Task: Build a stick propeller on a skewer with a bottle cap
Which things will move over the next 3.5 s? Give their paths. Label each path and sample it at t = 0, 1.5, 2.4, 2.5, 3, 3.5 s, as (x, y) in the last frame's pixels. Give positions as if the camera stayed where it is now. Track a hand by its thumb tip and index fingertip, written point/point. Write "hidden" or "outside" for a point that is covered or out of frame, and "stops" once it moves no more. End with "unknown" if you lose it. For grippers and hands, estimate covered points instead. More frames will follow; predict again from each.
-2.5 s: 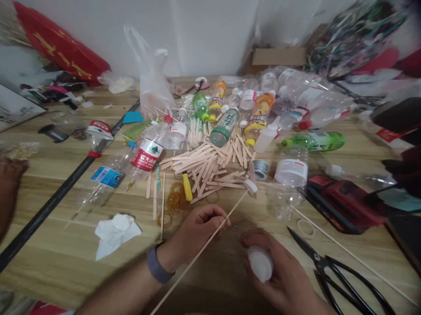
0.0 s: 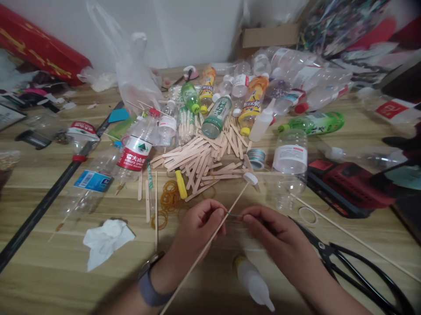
wooden skewer with white bottle cap: (207, 246) (241, 261) (226, 264) (224, 265) (217, 268) (203, 248)
left hand: (226, 209)/(226, 217) (227, 228)/(228, 233) (208, 216)/(216, 209) (216, 224)/(224, 219) (215, 227)/(217, 234) (221, 213)/(220, 216)
right hand: (241, 216)/(238, 225) (235, 229)/(234, 230) (221, 225)/(226, 229) (220, 224)/(224, 228) (221, 228)/(219, 228) (226, 227)/(232, 232)

